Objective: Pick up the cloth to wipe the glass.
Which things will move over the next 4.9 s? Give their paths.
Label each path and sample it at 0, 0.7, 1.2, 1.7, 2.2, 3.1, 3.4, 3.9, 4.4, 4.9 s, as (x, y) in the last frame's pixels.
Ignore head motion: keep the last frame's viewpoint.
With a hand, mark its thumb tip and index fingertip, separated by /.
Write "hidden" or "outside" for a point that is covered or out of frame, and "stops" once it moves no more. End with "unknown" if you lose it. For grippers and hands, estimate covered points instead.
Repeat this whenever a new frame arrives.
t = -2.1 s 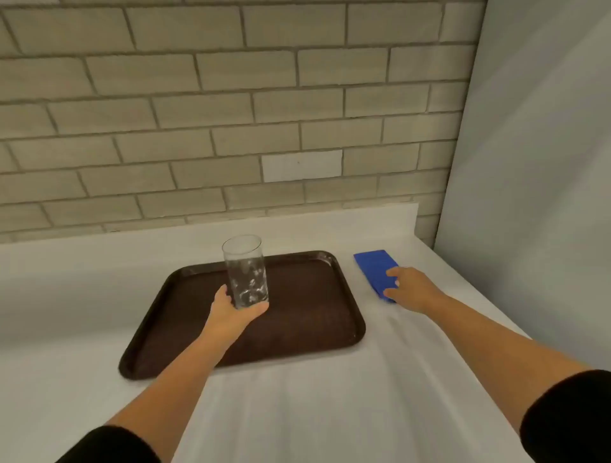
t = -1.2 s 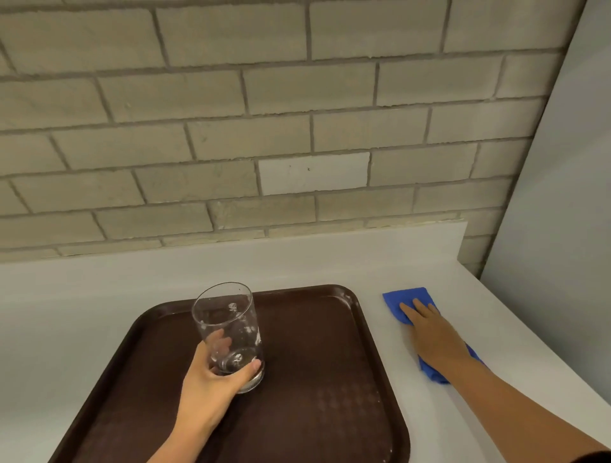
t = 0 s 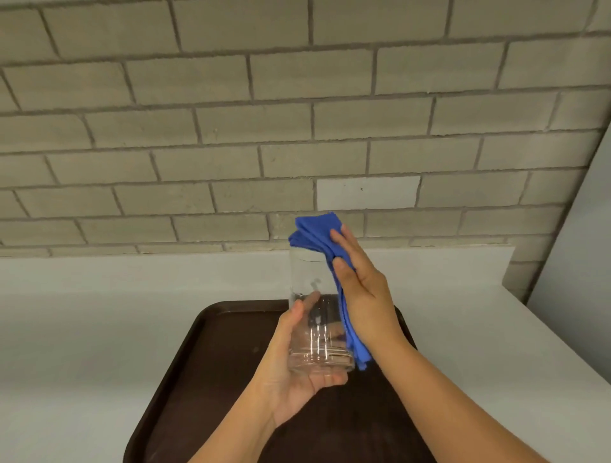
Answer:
clear drinking glass: (318, 307) (327, 295) (336, 271) (323, 291) (333, 302) (320, 296) (325, 300) (311, 314) (297, 280) (310, 257)
blue cloth: (334, 267) (351, 322) (354, 303) (356, 320) (367, 308) (356, 347) (339, 269) (335, 320) (321, 300) (347, 283)
left hand: (311, 305)/(339, 295) (320, 293)/(344, 289) (336, 275)/(331, 290) (337, 293)/(343, 289) (319, 317)/(364, 318) (348, 318)/(342, 291) (362, 330)/(336, 296) (333, 312)/(347, 305) (304, 286)/(332, 280) (321, 281)/(345, 271)
right hand: (330, 256)/(327, 226) (357, 285)/(332, 289) (367, 262)/(355, 255) (344, 297)/(350, 254) (366, 267)/(346, 257) (342, 326)/(346, 278) (336, 262)/(314, 236) (340, 317)/(320, 281) (319, 284)/(308, 250) (343, 241)/(339, 208)

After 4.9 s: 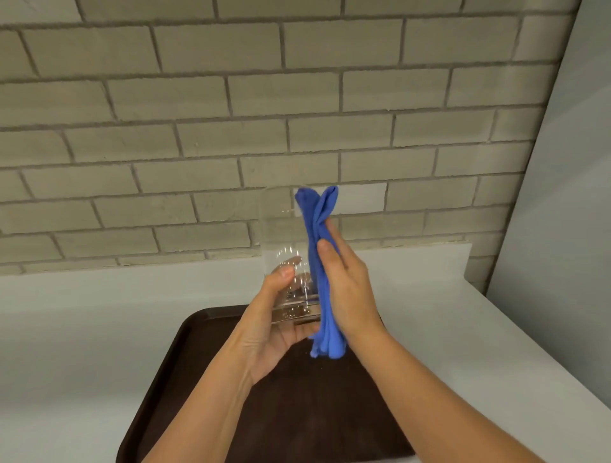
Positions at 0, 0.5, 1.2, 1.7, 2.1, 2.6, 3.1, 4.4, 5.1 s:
clear drinking glass: (289, 255) (308, 266) (277, 262) (269, 265) (272, 261) (281, 274) (267, 275) (271, 262) (264, 230)
blue cloth: (321, 272) (329, 305) (298, 260) (290, 250) (301, 291) (302, 295) (301, 297) (295, 250) (297, 265)
left hand: (300, 274)/(320, 266) (305, 268)/(278, 247) (252, 247)/(281, 247) (254, 257)/(296, 259) (255, 254)/(287, 258) (299, 271)/(293, 270) (254, 272)/(295, 269) (293, 282)/(298, 263) (285, 250)/(276, 220)
right hand: (317, 240)/(313, 212) (335, 253)/(311, 264) (296, 245)/(285, 217) (284, 228)/(275, 201) (302, 262)/(290, 252) (298, 282)/(300, 254) (297, 265)/(287, 237) (285, 220)/(291, 184) (297, 225)/(269, 229)

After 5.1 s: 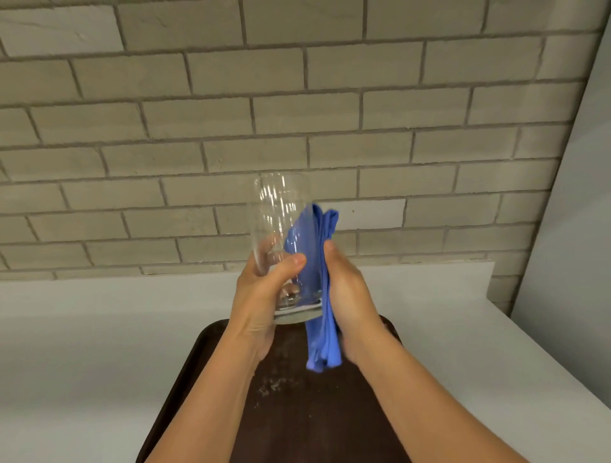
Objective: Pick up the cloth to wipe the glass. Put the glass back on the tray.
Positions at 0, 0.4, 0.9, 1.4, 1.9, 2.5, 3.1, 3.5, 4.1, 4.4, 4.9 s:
clear drinking glass: (286, 246) (296, 265) (275, 283) (260, 314) (256, 322) (278, 312) (290, 295) (292, 327) (304, 343) (305, 347) (303, 336)
blue cloth: (318, 282) (328, 267) (336, 364) (269, 313) (254, 298) (279, 279) (351, 355) (379, 349) (394, 342) (390, 340) (384, 325)
left hand: (307, 267)/(298, 236) (319, 282)/(317, 261) (290, 295)/(284, 264) (255, 308)/(293, 292) (252, 305)/(286, 287) (273, 288)/(299, 282) (301, 296)/(277, 280) (313, 333)/(275, 308) (328, 360)/(292, 328) (330, 366)/(292, 332) (412, 300)/(404, 299)
right hand: (318, 242)/(291, 245) (327, 228)/(309, 215) (325, 326)/(311, 319) (268, 309)/(256, 273) (261, 315)/(243, 271) (283, 289)/(268, 254) (337, 310)/(318, 312) (365, 302)/(356, 294) (386, 298)/(375, 295) (383, 297)/(370, 296) (377, 314)/(373, 278)

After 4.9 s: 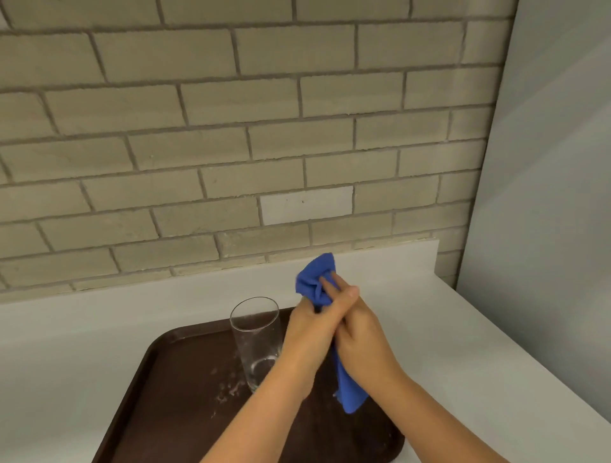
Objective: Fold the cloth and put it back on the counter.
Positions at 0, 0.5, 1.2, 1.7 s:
blue cloth: (330, 315) (400, 316) (444, 358) (408, 342)
left hand: (354, 287)/(349, 287) (402, 260)/(399, 257) (406, 307)/(404, 309) (380, 304)/(382, 305)
right hand: (323, 304)/(318, 268) (417, 273)/(412, 265) (438, 309)/(444, 317) (412, 308)/(418, 317)

